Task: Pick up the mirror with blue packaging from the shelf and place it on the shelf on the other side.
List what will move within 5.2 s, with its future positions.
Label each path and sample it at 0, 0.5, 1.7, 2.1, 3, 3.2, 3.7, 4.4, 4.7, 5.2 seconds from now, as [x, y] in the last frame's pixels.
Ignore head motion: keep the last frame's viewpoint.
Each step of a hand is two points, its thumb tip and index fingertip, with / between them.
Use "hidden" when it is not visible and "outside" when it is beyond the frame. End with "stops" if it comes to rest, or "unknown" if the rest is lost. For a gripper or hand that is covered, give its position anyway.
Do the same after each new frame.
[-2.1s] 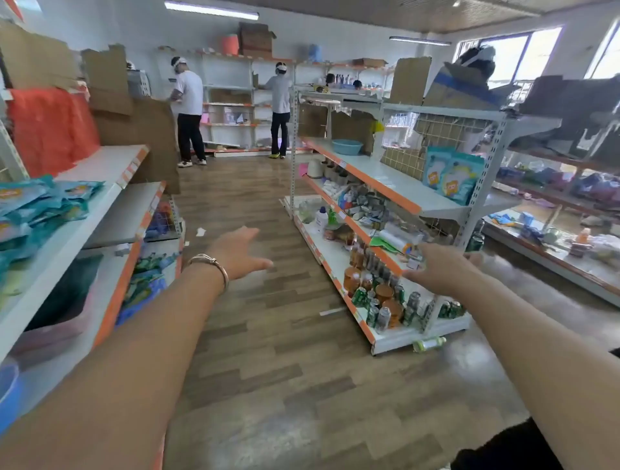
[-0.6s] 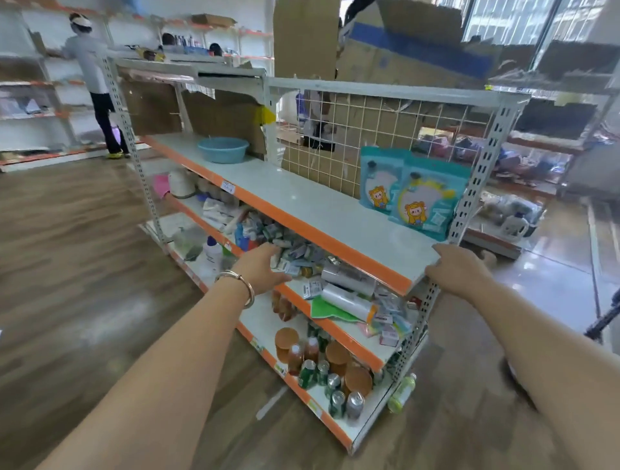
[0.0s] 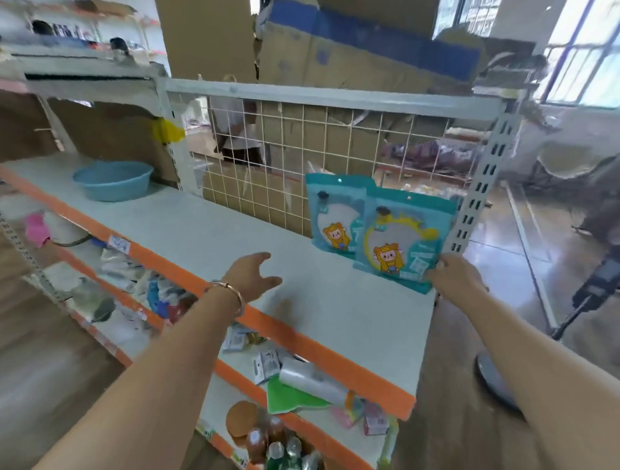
blue-rimmed mirror in blue packaging: [337, 215] [337, 215] [333, 216] [320, 217] outside outside hidden hidden hidden hidden
yellow-rimmed mirror in blue packaging: [402, 239] [402, 239] [395, 238] [384, 238] [93, 225] outside outside hidden hidden hidden
left hand: [280, 276]/[269, 250] [305, 221]/[301, 217] [321, 220]/[323, 217] [302, 215]/[304, 220] outside outside unknown
right hand: [428, 272]/[432, 269] [424, 270]/[428, 264] [417, 257]/[423, 256] [412, 256]/[406, 257] [136, 228]/[129, 235] outside outside unknown

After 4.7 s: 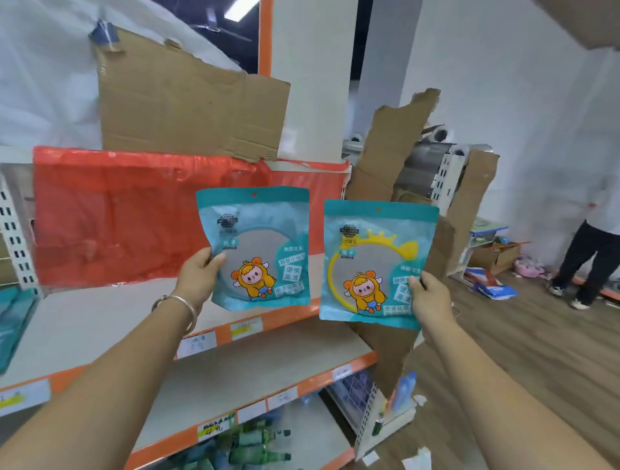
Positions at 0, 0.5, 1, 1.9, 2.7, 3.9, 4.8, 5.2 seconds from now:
blue-rimmed mirror in blue packaging: [257, 248] [261, 204] [275, 215] [277, 229] [278, 230] [283, 228] stops
yellow-rimmed mirror in blue packaging: [375, 264] [336, 211] [328, 220] [317, 235] [320, 233] stops
left hand: [223, 252]/[230, 253] [237, 211]/[243, 212] [249, 225]/[254, 226] [250, 242]/[249, 243] [257, 241]/[249, 244] [260, 234]/[251, 244] [263, 236]/[253, 244] [266, 237]/[249, 239]
right hand: [413, 277]/[403, 282] [360, 221]/[352, 220] [348, 223]/[343, 223] [332, 237]/[328, 239] [338, 239]/[340, 236] [296, 240]/[294, 244] [296, 238]/[296, 244] [317, 239]/[315, 242]

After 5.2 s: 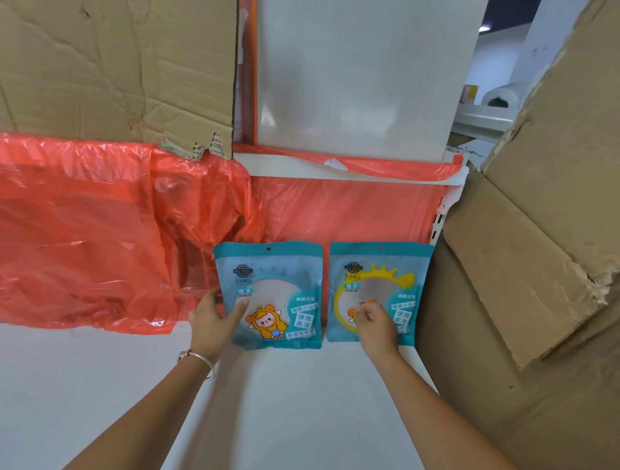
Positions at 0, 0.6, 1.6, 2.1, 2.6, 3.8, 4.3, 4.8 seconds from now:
blue-rimmed mirror in blue packaging: [272, 295] [273, 295] [280, 296] [282, 294] [280, 293] [262, 285] stops
left hand: [249, 296]/[229, 290] [241, 309]/[222, 304] [258, 303]/[238, 310] [260, 304]/[241, 311] [255, 303]/[235, 307] outside unknown
right hand: [361, 308]/[355, 313] [411, 310]/[422, 306] [419, 305]/[420, 307] [419, 304]/[420, 308] [408, 303]/[412, 307] [23, 393]/[62, 361] outside outside

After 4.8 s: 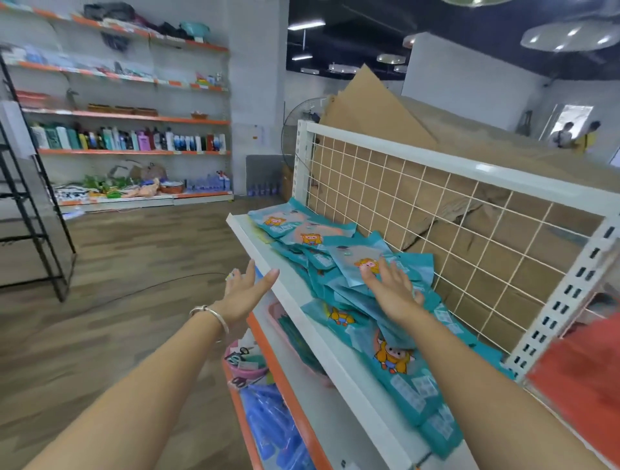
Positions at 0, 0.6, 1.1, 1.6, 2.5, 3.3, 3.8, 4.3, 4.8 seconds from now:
orange-rimmed mirror in blue packaging: [316, 235] [316, 235] [316, 235] [317, 233] [325, 223] [454, 305] outside hidden hidden
blue-rimmed mirror in blue packaging: [360, 259] [360, 259] [360, 259] [359, 269] [361, 257] outside hidden hidden hidden
left hand: [280, 267]/[255, 257] [288, 196]/[281, 206] [311, 215]/[307, 224] [309, 229]/[306, 229] [319, 215]/[320, 219] [423, 286]/[420, 293] outside outside unknown
right hand: [362, 267]/[379, 254] [353, 221]/[369, 223] [367, 252]/[388, 254] [360, 262]/[398, 275] [397, 262]/[392, 270] outside unknown

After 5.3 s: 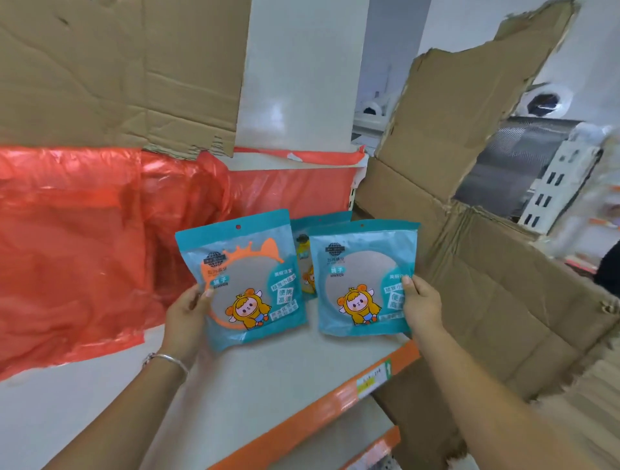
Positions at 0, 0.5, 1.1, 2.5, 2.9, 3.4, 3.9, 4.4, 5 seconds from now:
orange-rimmed mirror in blue packaging: [244, 279] [260, 273] [265, 265] [268, 262] [269, 263] [272, 270] [272, 270] hidden hidden
blue-rimmed mirror in blue packaging: [363, 278] [333, 264] [329, 260] [324, 261] [324, 260] [332, 258] [332, 258] hidden hidden
left hand: [213, 289]/[219, 281] [217, 290]/[224, 284] [219, 286]/[229, 283] [222, 284]/[222, 289] [227, 283]/[215, 287] [205, 301]/[182, 303] [31, 444]/outside unknown
right hand: [406, 275]/[394, 277] [367, 259]/[360, 262] [356, 254]/[351, 259] [347, 254]/[345, 260] [346, 254]/[346, 258] [307, 248]/[306, 241] [206, 313]/[188, 298] outside unknown

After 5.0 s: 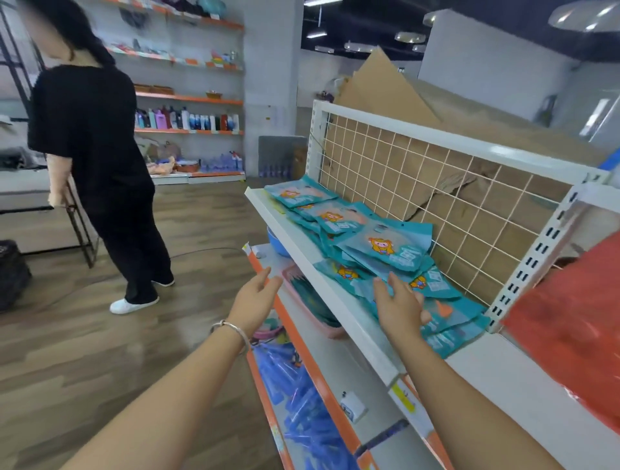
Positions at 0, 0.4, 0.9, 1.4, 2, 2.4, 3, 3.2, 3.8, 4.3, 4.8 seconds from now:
orange-rimmed mirror in blue packaging: [298, 193] [298, 193] [298, 193] [298, 193] [303, 199] [300, 196] [299, 188] [295, 192] [303, 167] [338, 175] [412, 227]
orange-rimmed mirror in blue packaging: [336, 215] [336, 215] [336, 215] [336, 215] [341, 221] [333, 219] [326, 207] [327, 205] [348, 183] [376, 201] [481, 337]
left hand: [278, 273]/[271, 262] [294, 208]/[286, 207] [291, 181]/[290, 181] [298, 181]/[295, 185] [305, 192]/[298, 195] [306, 194]/[296, 194] [304, 186]/[304, 188] [299, 191]/[291, 188] [300, 164]/[302, 174] [340, 176]/[345, 171] [408, 218]/[416, 213]
right hand: [379, 277]/[387, 272] [367, 211]/[375, 211] [343, 184]/[346, 190] [345, 203]/[356, 217] [347, 216]/[360, 227] [351, 209]/[365, 220] [349, 208]/[349, 211] [351, 207]/[346, 211] [365, 199]/[356, 204] [390, 223]/[367, 220] [499, 406]/[441, 400]

